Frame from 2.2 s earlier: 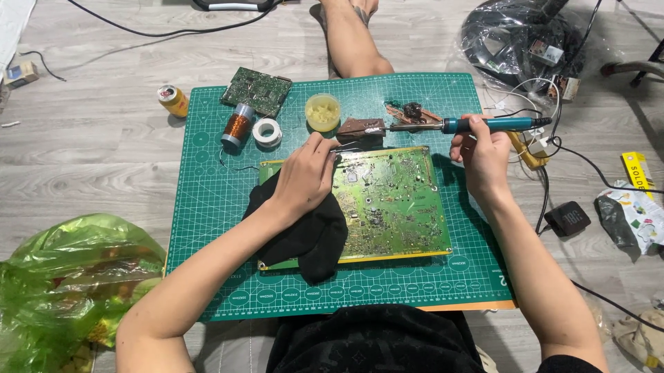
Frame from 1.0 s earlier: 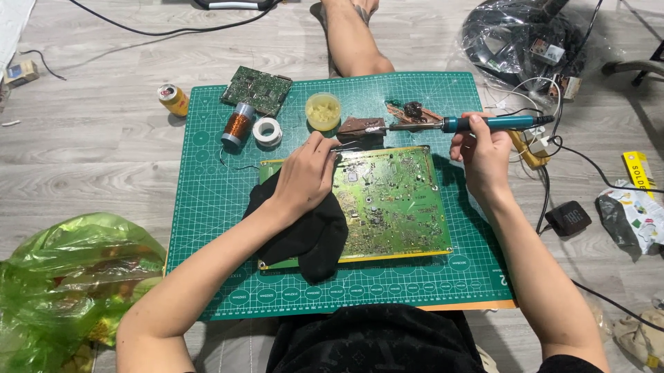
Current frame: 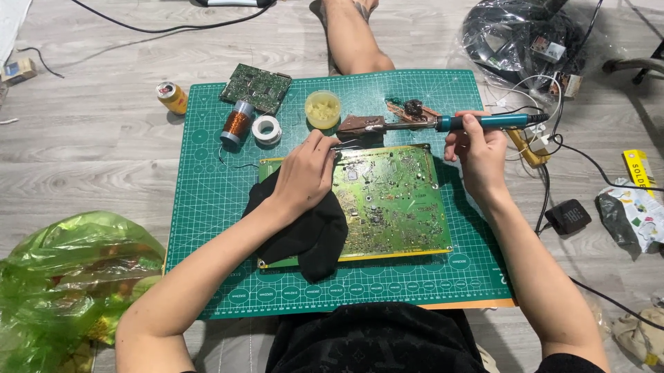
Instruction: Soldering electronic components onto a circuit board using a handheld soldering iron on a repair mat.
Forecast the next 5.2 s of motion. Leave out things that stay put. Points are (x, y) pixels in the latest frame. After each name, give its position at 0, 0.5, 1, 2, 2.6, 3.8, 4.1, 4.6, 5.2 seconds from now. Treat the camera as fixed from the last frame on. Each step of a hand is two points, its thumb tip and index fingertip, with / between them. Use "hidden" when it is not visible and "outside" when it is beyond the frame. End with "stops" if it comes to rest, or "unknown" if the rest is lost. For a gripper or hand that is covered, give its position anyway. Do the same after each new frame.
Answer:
right hand: (471, 117)/(459, 114) (469, 119)/(457, 116) (461, 120)/(452, 117) (473, 118)/(464, 113) (459, 127)/(451, 120) (467, 123)/(458, 119) stops

